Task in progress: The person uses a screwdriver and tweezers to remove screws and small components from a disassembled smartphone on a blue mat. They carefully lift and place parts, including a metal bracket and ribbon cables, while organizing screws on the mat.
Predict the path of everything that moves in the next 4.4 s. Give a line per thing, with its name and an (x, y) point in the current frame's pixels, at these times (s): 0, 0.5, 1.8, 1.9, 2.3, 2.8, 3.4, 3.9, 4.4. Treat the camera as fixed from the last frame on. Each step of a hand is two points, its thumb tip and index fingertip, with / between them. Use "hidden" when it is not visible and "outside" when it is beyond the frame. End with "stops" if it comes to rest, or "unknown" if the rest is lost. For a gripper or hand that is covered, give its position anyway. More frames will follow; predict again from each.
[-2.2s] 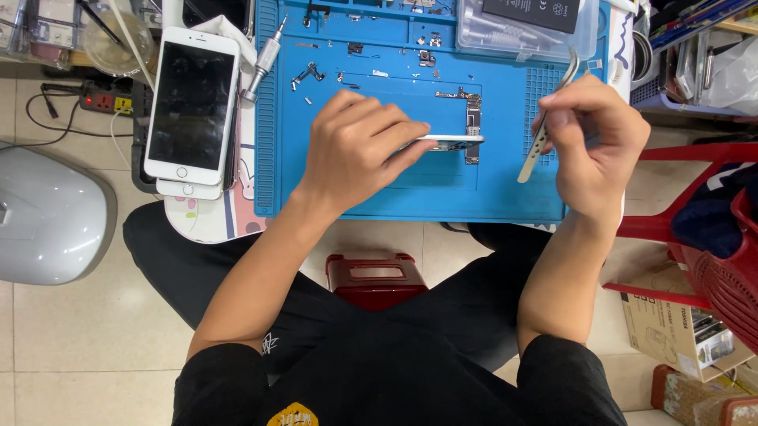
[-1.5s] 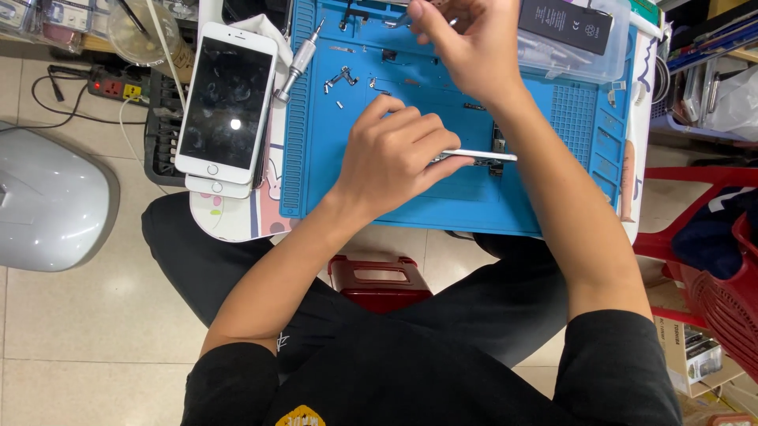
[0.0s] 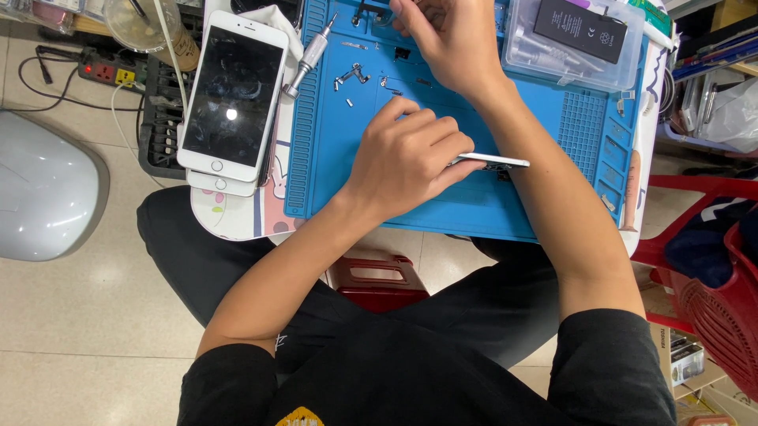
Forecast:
curved metal tweezers: (415, 9) (483, 15) (574, 185) (543, 190) (519, 196) (519, 197) (564, 176) (524, 167) (512, 163)
left hand: (484, 156)/(462, 152) (489, 151)/(476, 142) (480, 141)/(478, 146) (480, 141)/(478, 144) (478, 143)/(477, 143) (478, 142)/(477, 143) (482, 157)/(475, 138) (476, 130)/(467, 138) (475, 129)/(467, 139)
right hand: (399, 3)/(403, 7) outside/(477, 5) (550, 173)/(550, 168) (521, 177)/(527, 175) (498, 182)/(504, 182) (497, 182)/(504, 180) (554, 170)/(539, 165) (506, 158)/(498, 162) (495, 153)/(488, 157)

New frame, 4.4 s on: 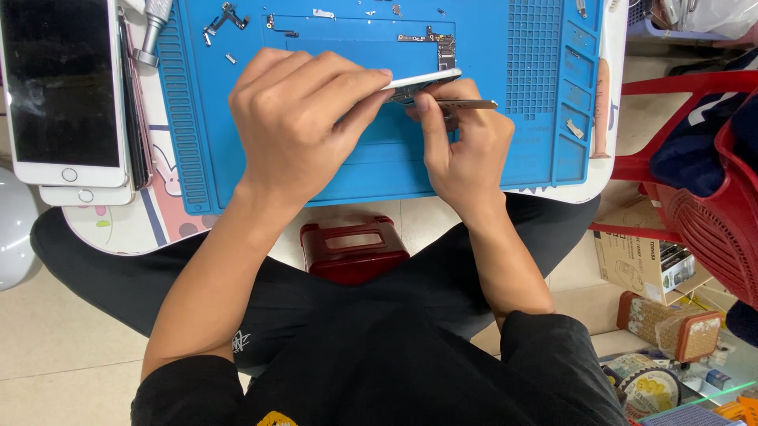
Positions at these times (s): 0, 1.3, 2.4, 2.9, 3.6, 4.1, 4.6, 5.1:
curved metal tweezers: (450, 104) (446, 107) (487, 105) (485, 106) (485, 146) (468, 169) (460, 166) (455, 165)
left hand: (388, 68)/(381, 84) (388, 66)/(383, 79) (386, 89)/(397, 107) (403, 90)/(399, 109) stops
right hand: (427, 96)/(423, 101) (418, 100)/(416, 101) (474, 98)/(459, 99) (467, 102)/(452, 103) (471, 142)/(468, 130) (452, 159)/(449, 154) (442, 155)/(439, 149) (437, 149)/(433, 147)

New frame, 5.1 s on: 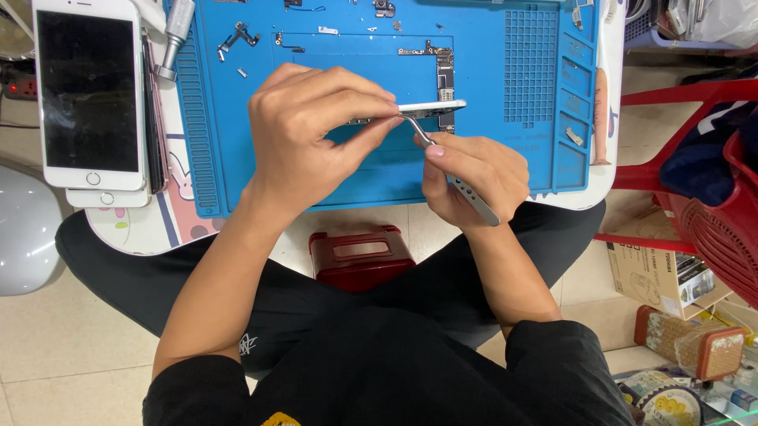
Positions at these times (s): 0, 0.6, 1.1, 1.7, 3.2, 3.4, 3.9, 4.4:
white smartphone housing: (383, 112) (382, 114) (381, 113) (383, 105) (386, 98) (385, 96) (381, 87) (377, 86)
curved metal tweezers: (450, 169) (455, 165) (470, 127) (452, 119) (457, 117) (467, 120) (566, 89) (547, 93)
left hand: (402, 103)/(395, 112) (399, 103)/(395, 113) (390, 94)/(388, 99) (395, 83)/(385, 81) (394, 87)/(382, 68) (393, 88)/(379, 62) (365, 74)/(378, 45) (365, 76)/(371, 103)
right hand: (432, 154)/(429, 152) (435, 157)/(433, 144) (453, 119)/(439, 121) (432, 110)/(428, 111) (435, 109)/(429, 114) (448, 110)/(437, 116) (553, 77)/(551, 61) (537, 105)/(541, 68)

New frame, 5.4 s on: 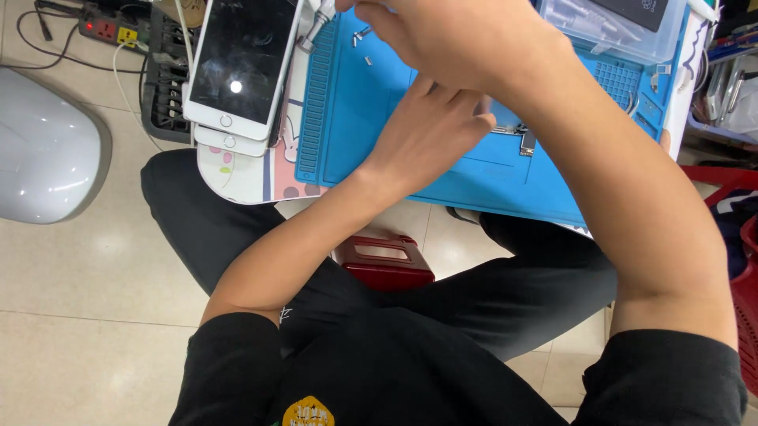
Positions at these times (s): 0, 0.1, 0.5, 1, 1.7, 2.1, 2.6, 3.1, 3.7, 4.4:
silver precision screwdriver: (320, 20) (320, 20) (317, 43) (409, 64) (581, 104) (544, 110) (543, 108) (541, 107) stops
left hand: (459, 107)/(464, 122) (454, 107)/(458, 133) (453, 106)/(489, 99) (473, 99)/(462, 117) (487, 107)/(482, 126) (488, 107)/(480, 129) (481, 100)/(480, 125) (486, 107)/(483, 129) (485, 106)/(483, 129) (485, 101)/(476, 130)

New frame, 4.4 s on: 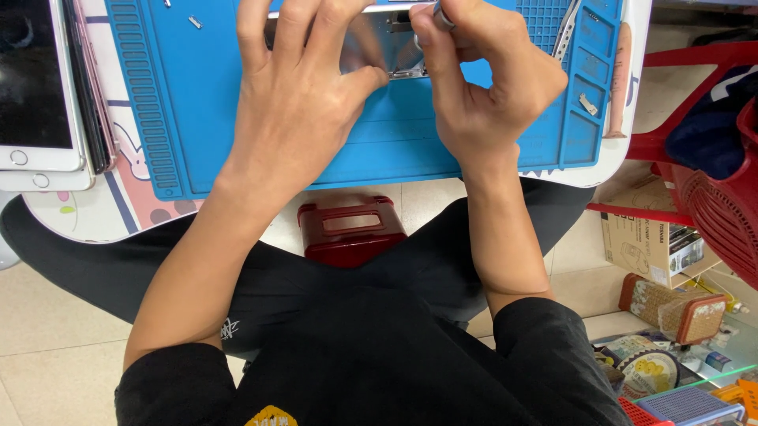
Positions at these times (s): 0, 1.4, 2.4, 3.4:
silver precision screwdriver: (424, 35) (399, 28) (403, 21) (410, 30)
left hand: (371, 40)/(368, 83) (349, 41)/(353, 90) (350, 40)/(359, 85) (347, 35)/(356, 83)
right hand: (431, 18)/(440, 14) outside outside (428, 2)/outside

